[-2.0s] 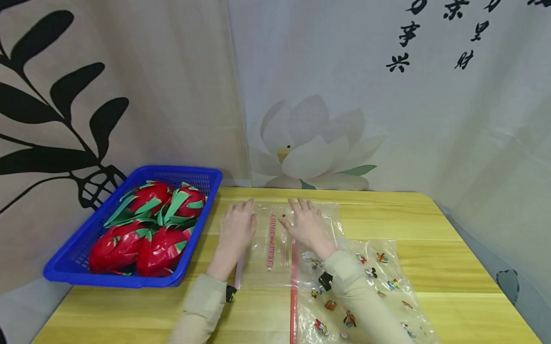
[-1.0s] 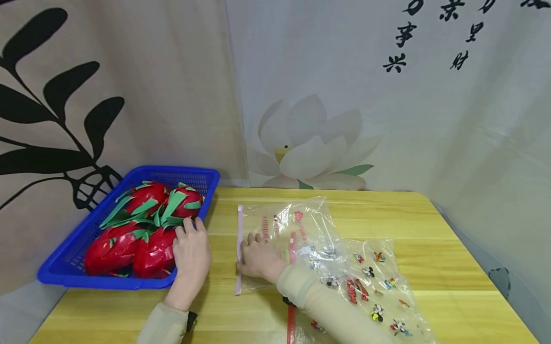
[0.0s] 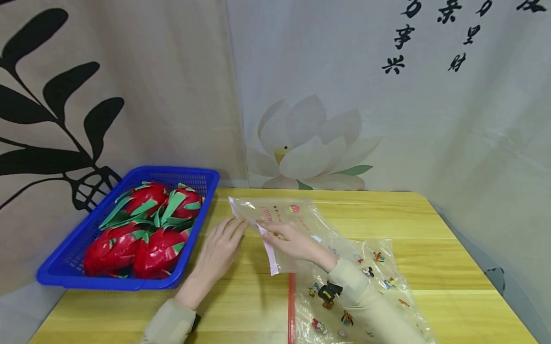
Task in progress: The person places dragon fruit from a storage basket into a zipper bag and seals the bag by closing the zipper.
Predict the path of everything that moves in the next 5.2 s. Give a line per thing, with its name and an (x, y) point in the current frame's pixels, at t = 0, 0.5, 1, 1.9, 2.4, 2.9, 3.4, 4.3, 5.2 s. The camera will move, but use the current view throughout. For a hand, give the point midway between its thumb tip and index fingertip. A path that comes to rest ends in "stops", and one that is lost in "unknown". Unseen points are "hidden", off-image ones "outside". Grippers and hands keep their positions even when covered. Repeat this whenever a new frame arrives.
clear zipper bag with pink seal: (284, 227) (280, 226) (278, 224) (273, 221) (275, 221) stops
red dragon fruit: (183, 204) (183, 204) (183, 204) (183, 204) (183, 204) (183, 204) (183, 204) (186, 200) (188, 188)
left hand: (240, 227) (247, 230) (259, 252) (256, 246) (256, 254) (256, 252) (213, 205) (196, 204) (190, 200)
right hand: (255, 230) (262, 237) (284, 213) (289, 216) (294, 201) (294, 199) (297, 198) stops

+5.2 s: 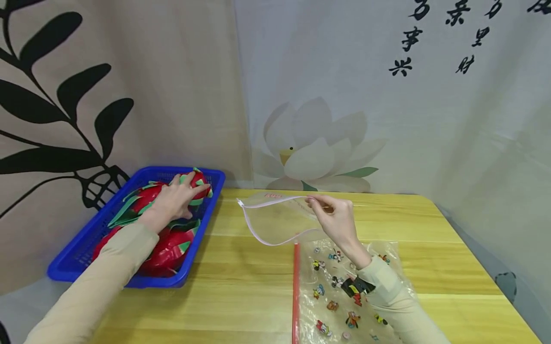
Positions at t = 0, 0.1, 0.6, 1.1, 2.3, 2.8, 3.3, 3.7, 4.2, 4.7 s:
clear zipper bag with pink seal: (281, 218) (280, 218) (280, 218) (284, 220) (296, 206) (296, 210) (294, 215) (296, 216) (293, 228) (292, 229)
red dragon fruit: (194, 188) (194, 185) (199, 178) (228, 194) (278, 225) (277, 223) (287, 233) (282, 228) (284, 244) (284, 242)
left hand: (196, 200) (195, 198) (199, 198) (225, 213) (275, 243) (273, 234) (278, 241) (270, 229) (274, 244) (280, 248)
right hand: (303, 198) (303, 198) (304, 196) (304, 195) (295, 196) (296, 196) (297, 194) (293, 196) (287, 204) (291, 204)

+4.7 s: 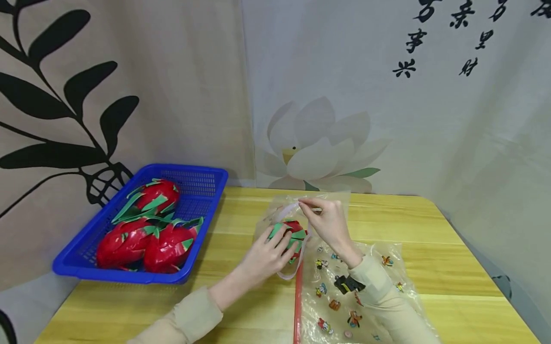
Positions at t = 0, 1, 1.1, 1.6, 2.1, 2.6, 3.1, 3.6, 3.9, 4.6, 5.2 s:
clear zipper bag with pink seal: (295, 227) (301, 226) (301, 226) (301, 225) (298, 218) (299, 219) (301, 214) (301, 211) (303, 202) (305, 206) (304, 208)
red dragon fruit: (288, 240) (293, 231) (293, 230) (295, 232) (296, 225) (294, 225) (291, 223) (289, 231) (296, 222) (302, 223) (300, 223)
left hand: (283, 247) (291, 239) (290, 240) (286, 237) (295, 230) (293, 231) (293, 231) (289, 224) (286, 207) (286, 238) (281, 237)
right hand: (294, 202) (302, 210) (304, 208) (303, 207) (302, 209) (314, 198) (316, 183) (315, 176) (319, 162) (329, 168) (328, 173)

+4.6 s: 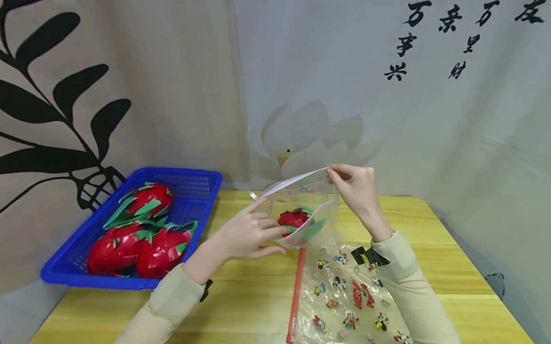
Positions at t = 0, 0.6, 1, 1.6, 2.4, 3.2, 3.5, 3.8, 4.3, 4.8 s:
clear zipper bag with pink seal: (300, 207) (298, 210) (299, 209) (299, 210) (298, 214) (299, 213) (301, 213) (304, 212) (307, 214) (309, 215)
red dragon fruit: (296, 225) (295, 225) (295, 226) (295, 226) (293, 229) (290, 230) (291, 231) (292, 231) (294, 233) (294, 236)
red dragon fruit: (160, 254) (160, 254) (160, 254) (163, 252) (167, 250) (203, 213) (226, 214) (248, 217) (268, 217) (283, 214)
left hand: (281, 240) (276, 239) (255, 229) unknown
right hand: (323, 169) (321, 174) (322, 173) (322, 174) (319, 181) (318, 175) stops

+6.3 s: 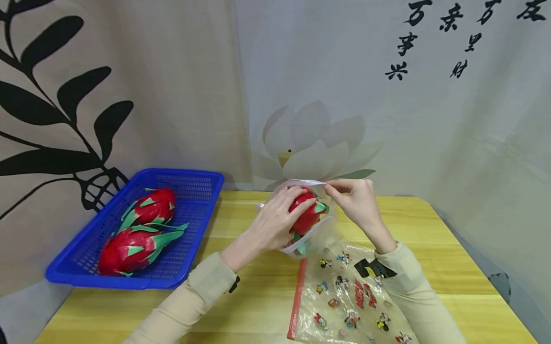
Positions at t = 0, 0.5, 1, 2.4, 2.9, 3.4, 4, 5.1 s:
clear zipper bag with pink seal: (305, 218) (307, 217) (305, 217) (302, 228) (297, 222) (295, 213) (292, 201) (310, 217)
red dragon fruit: hidden hidden (289, 237) (275, 233) (272, 227) (270, 221) (276, 223) (285, 220)
red dragon fruit: (304, 211) (311, 212) (312, 211) (317, 228) (313, 223) (310, 212) (309, 196) (325, 212)
left hand: (301, 216) (301, 225) (268, 215) (257, 201) (254, 194) (247, 182) (238, 164) (266, 218)
right hand: (319, 185) (327, 178) (330, 177) (333, 228) (331, 222) (330, 208) (336, 175) (357, 209)

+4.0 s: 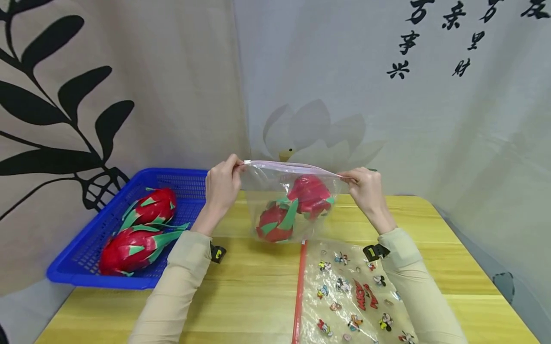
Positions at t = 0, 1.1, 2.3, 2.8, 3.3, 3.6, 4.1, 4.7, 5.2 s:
clear zipper bag with pink seal: (293, 201) (310, 217) (312, 229) (310, 231) (309, 234) (308, 234) (307, 234) (303, 235) (297, 229)
red dragon fruit: (310, 196) (326, 212) (334, 232) (332, 234) (330, 236) (330, 237) (328, 239) (323, 240) (317, 233)
left hand: (238, 164) (266, 218) (284, 239) (280, 242) (274, 245) (273, 247) (271, 251) (272, 257) (209, 238)
right hand: (337, 175) (359, 209) (286, 239) (295, 247) (323, 258) (335, 259) (358, 260) (309, 254) (301, 245)

